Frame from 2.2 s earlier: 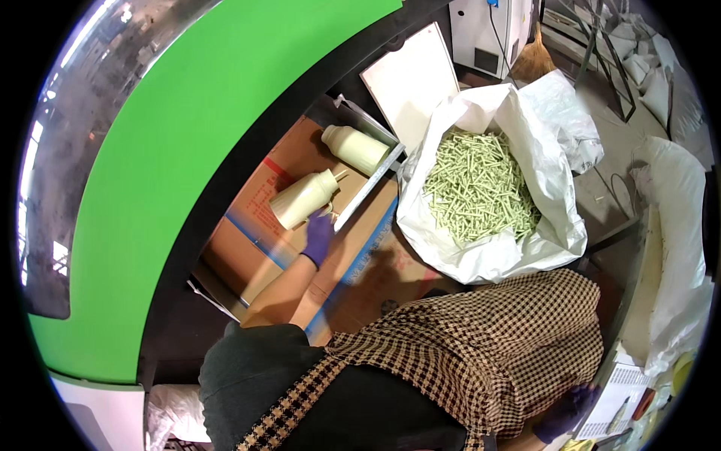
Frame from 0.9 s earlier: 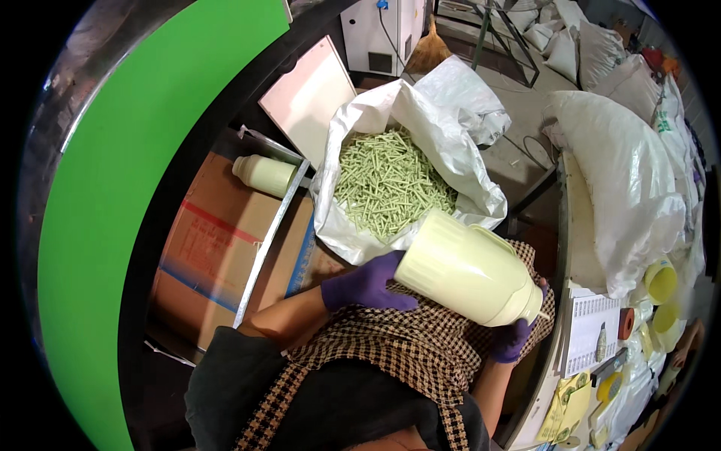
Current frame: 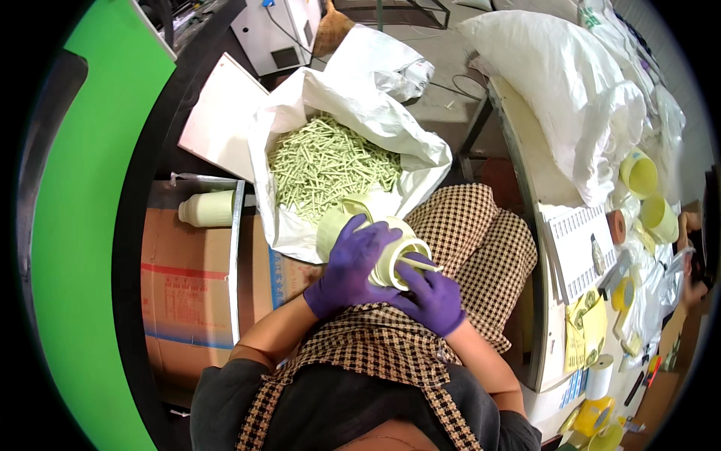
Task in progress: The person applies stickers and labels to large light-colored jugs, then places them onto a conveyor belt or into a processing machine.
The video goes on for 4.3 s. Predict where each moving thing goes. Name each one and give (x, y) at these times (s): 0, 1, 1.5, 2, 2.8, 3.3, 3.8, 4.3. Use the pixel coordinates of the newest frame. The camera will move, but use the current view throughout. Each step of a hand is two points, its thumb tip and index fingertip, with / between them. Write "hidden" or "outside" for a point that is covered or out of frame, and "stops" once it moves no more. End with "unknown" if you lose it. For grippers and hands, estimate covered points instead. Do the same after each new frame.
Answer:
pale green plastic jug: (372, 246) (357, 207) (385, 227) (396, 215) (396, 211) (449, 236) (460, 251) (467, 258)
blue barcode label: hidden hidden hidden hidden hidden hidden (564, 384) (510, 230)
left hand: (398, 285)/(394, 229) (376, 242)/(349, 184) (401, 258)/(388, 208) (415, 264)/(422, 198) (433, 267)/(443, 216) (417, 312)/(428, 320) (433, 277)/(452, 308) (429, 306)/(450, 324)
right hand: (395, 300)/(399, 268) (598, 170)/(602, 168) (606, 160)/(610, 170) (424, 260)/(414, 249) (411, 267)/(407, 249) (558, 391)/(568, 389) (563, 383)/(567, 387) (520, 223)/(517, 227)

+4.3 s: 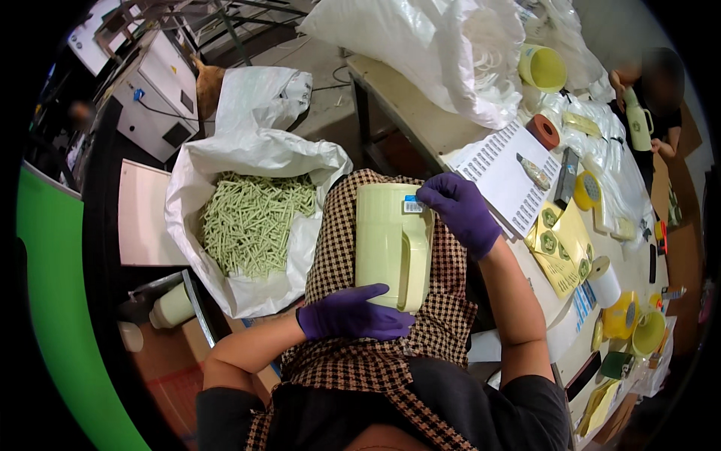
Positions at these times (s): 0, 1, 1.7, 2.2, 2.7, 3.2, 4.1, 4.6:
pale green plastic jug: (394, 248) (399, 259) (379, 261) (449, 289) (449, 289) (449, 289) (387, 271) (390, 284)
yellow sticker sheet: (575, 239) (575, 239) (575, 239) (554, 240) (551, 248) (561, 237) (559, 245) (559, 245)
green flower-shaped sticker: hidden hidden hidden hidden (560, 260) (526, 267) (408, 280) (414, 288)
left hand: (381, 309)/(407, 317) (387, 177)/(394, 179) (356, 180)/(371, 168) (484, 239)/(516, 237) (555, 247)/(586, 236) (549, 238)/(569, 224) (404, 197)/(402, 193) (393, 195)/(381, 192)
right hand: (419, 193)/(422, 197) (433, 303)/(438, 274) (450, 328)/(452, 310) (525, 271)/(544, 251) (562, 264)/(568, 258) (565, 295)/(570, 296) (418, 263)/(415, 260) (435, 261)/(452, 243)

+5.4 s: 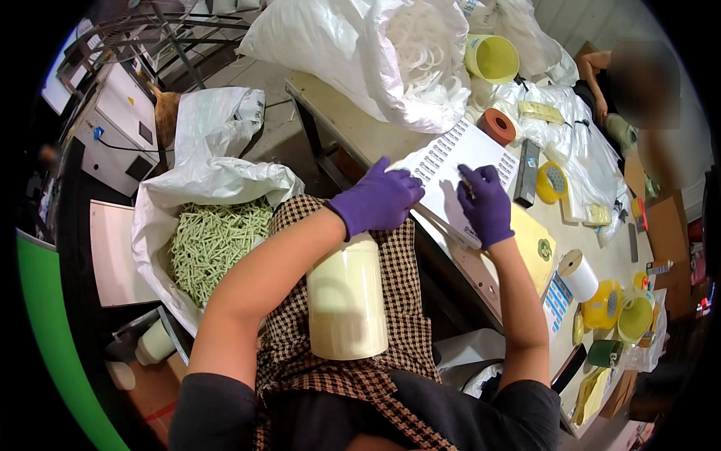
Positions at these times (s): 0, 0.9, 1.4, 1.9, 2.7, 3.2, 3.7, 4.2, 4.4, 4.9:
pale green plastic jug: (155, 342) (155, 342) (155, 342) (155, 342) (155, 342) (155, 342) (156, 356) (157, 386) (192, 325) (301, 358)
small knife with wrapped handle: (467, 186) (418, 260) (380, 310) hidden hidden hidden hidden hidden hidden (515, 236)
left hand: (403, 209)/(421, 189) (344, 199)/(352, 181) (336, 244)/(339, 206) (352, 292)/(346, 208) (227, 314)/(224, 298) (172, 327)/(159, 340) (166, 375)/(147, 363) (178, 402)/(172, 400) (193, 343)/(181, 329) (297, 370)/(303, 371)
right hand: (461, 187)/(461, 169) (452, 200)/(444, 177) (379, 298)/(358, 289) (398, 303)/(374, 285) (555, 203)/(546, 183) (455, 210)/(453, 180) (455, 224)/(455, 200) (404, 238)/(394, 223) (372, 291)/(363, 259) (357, 385)/(348, 323)

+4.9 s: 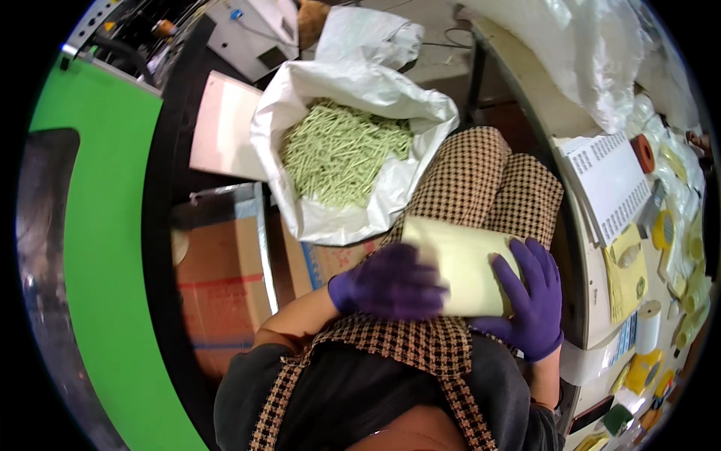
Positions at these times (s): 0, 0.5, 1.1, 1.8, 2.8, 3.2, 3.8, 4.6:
pale green plastic jug: (467, 268) (476, 264) (477, 264) (472, 257) (411, 183) (396, 195) (411, 197) (415, 157)
left hand: (421, 286)/(438, 287) (417, 247)/(427, 228) (405, 252)/(418, 233) (422, 228)/(423, 223) (358, 212)/(345, 178) (422, 233)/(407, 158) (429, 232)/(425, 187) (391, 188)/(376, 177)
right hand: (471, 324)/(499, 256) (455, 305)/(496, 260) (452, 305)/(476, 267) (456, 300)/(481, 265) (434, 229)/(485, 160) (393, 225)/(412, 163) (410, 241)/(405, 223) (616, 171)/(617, 159)

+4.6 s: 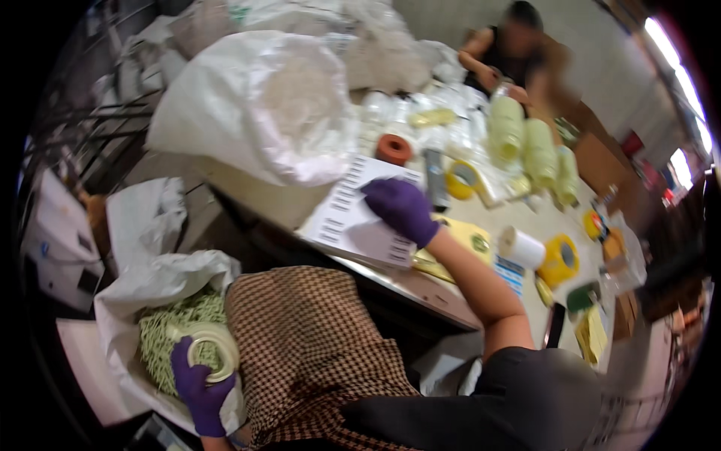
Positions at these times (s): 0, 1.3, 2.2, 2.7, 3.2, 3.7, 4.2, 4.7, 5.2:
pale green plastic jug: (206, 352) (208, 361) (213, 350) (214, 351) (213, 353) (287, 329) (288, 327) (290, 327) (296, 326)
left hand: (223, 371)/(206, 374) (244, 383)/(167, 352) (258, 365)/(214, 334) (261, 362)/(228, 335) (263, 361)/(220, 325) (314, 402)/(330, 401) (313, 395)/(339, 392) (319, 392)/(347, 393) (318, 387)/(344, 385)
right hand: (368, 203)/(362, 193) (241, 392)/(222, 384) (241, 370)/(236, 362) (247, 365)/(240, 358) (247, 382)/(239, 365) (511, 304)/(525, 288) (508, 299)/(516, 291) (514, 303)/(518, 302) (296, 283)/(296, 280)

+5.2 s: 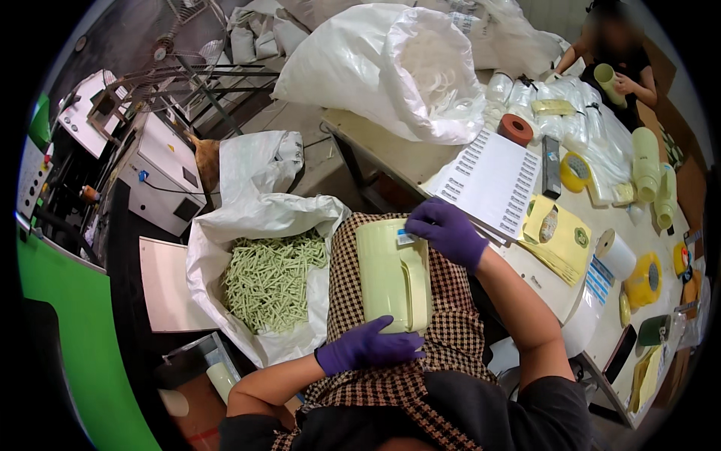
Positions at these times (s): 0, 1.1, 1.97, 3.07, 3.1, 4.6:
pale green plastic jug: (394, 276) (339, 302) (381, 290) (407, 336) stops
yellow sticker sheet: (559, 237) (559, 237) (547, 234) (447, 291) (439, 296) (360, 359)
roll of blue barcode labels: (616, 255) (614, 255) (631, 223) stops
green flower-shaped sticker: (580, 237) (580, 237) (570, 233) hidden hidden (429, 286)
left hand: (394, 340)/(419, 344) (263, 219)/(305, 209) (346, 207)/(354, 190) (439, 299)/(444, 243) (429, 305)/(435, 254) (335, 334)/(337, 329)
right hand: (410, 228)/(410, 226) (584, 273)/(586, 264) (572, 232)/(577, 230) (482, 290)/(490, 273) (467, 298)/(470, 281) (434, 270)/(432, 269)

